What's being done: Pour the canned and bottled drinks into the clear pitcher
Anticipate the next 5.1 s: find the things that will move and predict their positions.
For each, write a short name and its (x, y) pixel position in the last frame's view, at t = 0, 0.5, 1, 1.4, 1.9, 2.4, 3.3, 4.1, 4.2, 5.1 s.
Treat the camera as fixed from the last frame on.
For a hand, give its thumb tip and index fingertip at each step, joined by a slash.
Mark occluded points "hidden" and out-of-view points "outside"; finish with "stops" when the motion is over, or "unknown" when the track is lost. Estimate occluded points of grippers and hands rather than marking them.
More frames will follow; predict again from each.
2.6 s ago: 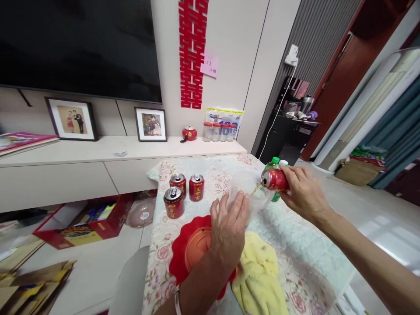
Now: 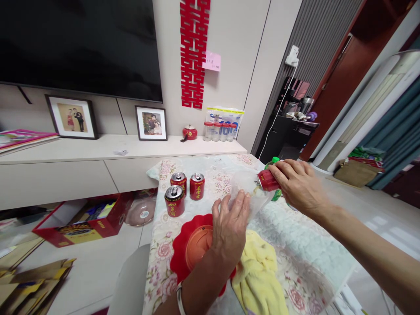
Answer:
red drink can: (271, 179) (270, 179) (269, 178) (269, 179) (268, 179) (267, 178) (261, 185) (263, 183) (268, 181) (218, 229)
left hand: (238, 211)/(248, 195) (238, 211)/(248, 196) (238, 211)/(248, 196) (238, 210)/(248, 195) (239, 210)/(248, 196) (239, 211)/(248, 196) (237, 212)/(248, 196) (237, 211)/(247, 195) (235, 210)/(247, 195) (219, 238)/(217, 204)
right hand: (282, 177)/(270, 168) (283, 177)/(269, 167) (284, 175)/(268, 168) (281, 175)/(267, 168) (279, 175)/(266, 168) (276, 176)/(264, 168) (271, 181)/(258, 173) (275, 184)/(262, 172) (273, 186)/(267, 169) (266, 280)/(254, 232)

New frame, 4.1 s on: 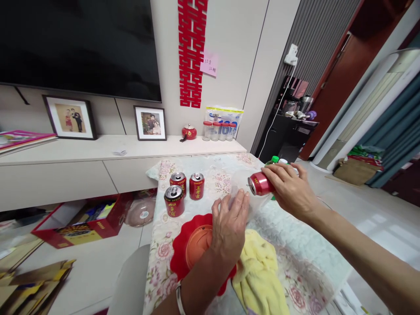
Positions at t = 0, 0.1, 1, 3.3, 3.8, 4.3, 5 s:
red drink can: (262, 182) (267, 180) (218, 229) (195, 201) stops
teal drink can: hidden hidden (299, 201) hidden (293, 184) (275, 176) (270, 175)
left hand: (236, 210)/(247, 195) (235, 210)/(247, 194) (219, 238)/(217, 203) (233, 224)/(231, 203) (257, 256)/(266, 242) (271, 264)/(279, 260) (271, 262)/(279, 260)
right hand: (275, 183)/(261, 171) (273, 185)/(267, 168) (266, 279)/(254, 231) unknown

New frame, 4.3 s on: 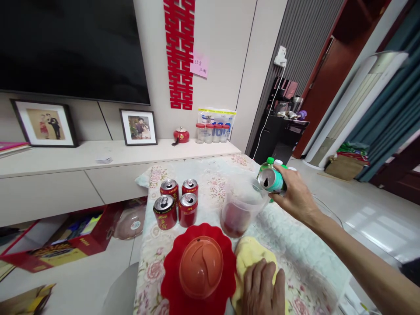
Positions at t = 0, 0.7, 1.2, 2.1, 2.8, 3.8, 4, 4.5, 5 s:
teal drink can: (272, 180) (267, 179) (266, 181) (262, 183) (259, 186) (257, 183) (258, 185) (267, 180) (285, 261)
left hand: (273, 279)/(281, 272) (273, 276)/(281, 272) (274, 276)/(280, 272) (274, 277)/(280, 272) (273, 277)/(279, 270) (273, 278)/(279, 272) (272, 278)/(279, 272) (272, 279)/(280, 272) (247, 284)/(243, 248)
right hand: (272, 189)/(270, 167) (273, 186)/(266, 165) (273, 183)/(265, 167) (274, 181)/(258, 172) (268, 183)/(252, 178) (267, 181)/(251, 178) (267, 182)/(252, 179) (271, 183)/(264, 167) (286, 285)/(270, 228)

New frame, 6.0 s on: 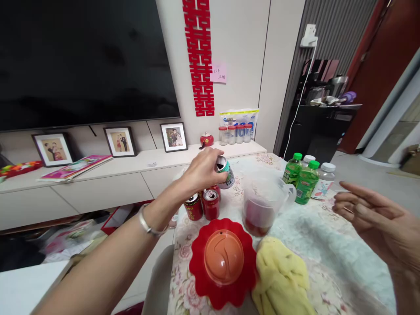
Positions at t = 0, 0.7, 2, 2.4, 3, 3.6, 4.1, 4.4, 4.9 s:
teal drink can: (224, 173) hidden (226, 200) stops
green tea bottle: (306, 184) (306, 184) (306, 184) (317, 197) (324, 227) (310, 232) (308, 229) (308, 230) (305, 229)
green bottle cap: (314, 164) (314, 164) (313, 167) (328, 172) (326, 191) (316, 193) (307, 190) (306, 193) (301, 192)
right hand: (349, 206)/(342, 189) (338, 208)/(340, 204) (299, 187)/(306, 184) (304, 201)/(310, 199) (321, 254)/(305, 223) (314, 263)/(296, 232) (311, 260)/(293, 228) (310, 259)/(294, 229) (308, 257)/(290, 225)

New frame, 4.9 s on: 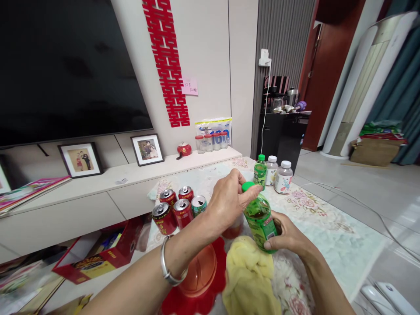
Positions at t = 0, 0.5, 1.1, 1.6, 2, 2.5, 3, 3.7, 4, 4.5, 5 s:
green tea bottle: (260, 220) (260, 221) (271, 211) (274, 202) (281, 200) (282, 194) (283, 192) (283, 189) stops
green bottle cap: (249, 187) (250, 190) (256, 227) (273, 275) (274, 278) (273, 279) (274, 280) stops
left hand: (260, 187)/(245, 189) (255, 198)/(255, 194) (266, 232)/(257, 224) (280, 292)/(273, 273) (276, 287)/(271, 274) (275, 278)/(268, 275) (278, 278)/(268, 277) stops
right hand: (265, 246)/(253, 221) (264, 247)/(251, 218) (269, 235)/(264, 216) (271, 220)/(273, 198) (285, 214)/(283, 190) (290, 207)/(284, 185) (291, 202)/(284, 181) unknown

